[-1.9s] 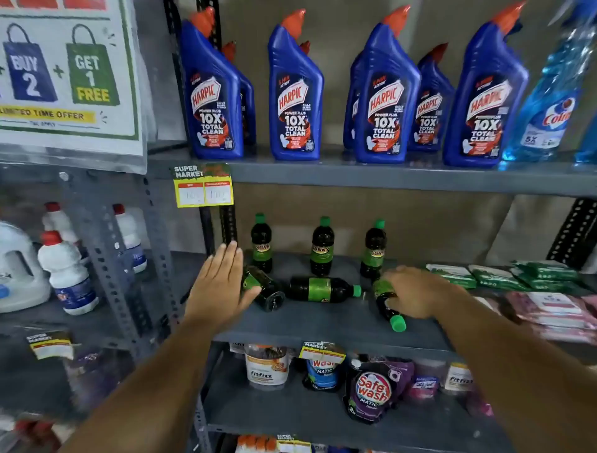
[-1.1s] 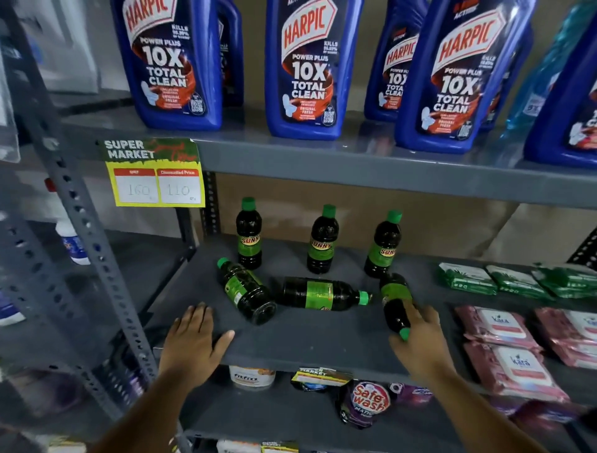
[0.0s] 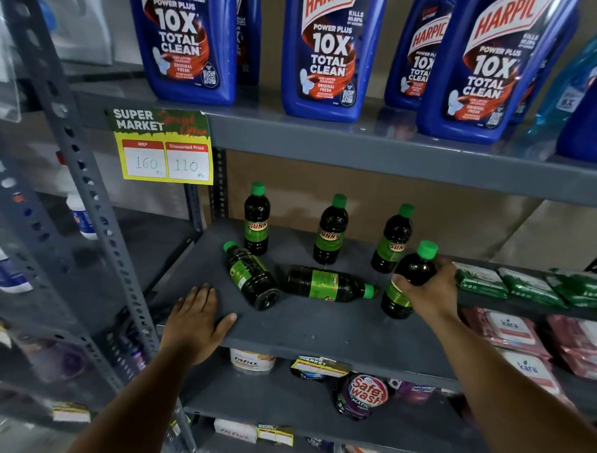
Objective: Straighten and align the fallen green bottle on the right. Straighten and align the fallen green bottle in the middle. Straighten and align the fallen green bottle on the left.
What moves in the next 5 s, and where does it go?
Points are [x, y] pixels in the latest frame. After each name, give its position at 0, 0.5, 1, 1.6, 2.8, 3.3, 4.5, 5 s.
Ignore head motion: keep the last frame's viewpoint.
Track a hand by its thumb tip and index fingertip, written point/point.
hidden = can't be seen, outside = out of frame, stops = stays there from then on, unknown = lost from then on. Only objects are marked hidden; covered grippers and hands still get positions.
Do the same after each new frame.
dark Sunny bottle with green cap and label: [327, 285] [327, 285] [328, 283] [332, 268] [328, 269] stops
dark Sunny bottle with green cap and label: [252, 276] [252, 276] [252, 276] [252, 276] [252, 276] [252, 276] [252, 255] [256, 261]
right hand: [393, 278]/[433, 261] [391, 278]/[444, 266] [342, 274]/[351, 295] [323, 257]/[348, 259] [301, 298]/[332, 279] [273, 310]/[290, 282] [233, 287]/[271, 262] [242, 297]/[259, 268]

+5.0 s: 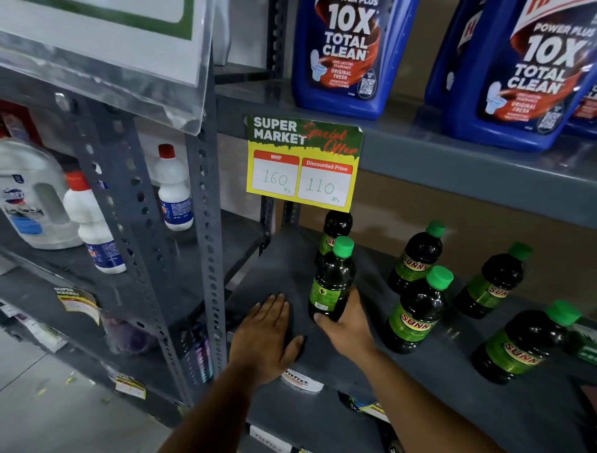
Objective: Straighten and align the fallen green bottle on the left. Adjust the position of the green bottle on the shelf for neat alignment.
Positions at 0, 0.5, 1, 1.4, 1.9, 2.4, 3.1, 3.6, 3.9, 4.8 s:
dark Sunny bottle with green cap and label: [522, 345] [522, 345] [522, 345] [522, 345] [522, 345] [524, 341] [536, 391] stops
dark Sunny bottle with green cap and label: [417, 312] [417, 312] [417, 312] [417, 312] [417, 312] [417, 312] [417, 312] [417, 312] [418, 309] [423, 340]
left hand: [299, 335]/[284, 304] [299, 335]/[284, 304] [300, 334]/[285, 301] [299, 334]/[284, 305] [298, 334]/[281, 307] [301, 333]/[279, 311] [301, 335]/[280, 307] [290, 321]/[275, 297] [290, 320]/[279, 289] [289, 320]/[277, 292]
right hand: [315, 318]/[335, 290] [307, 311]/[336, 294] [304, 312]/[334, 296] [297, 308]/[333, 299] [439, 388]/[441, 387] [481, 363]/[524, 351] [485, 415]/[520, 400] outside/[450, 421] [387, 337]/[436, 310] [381, 364]/[425, 343]

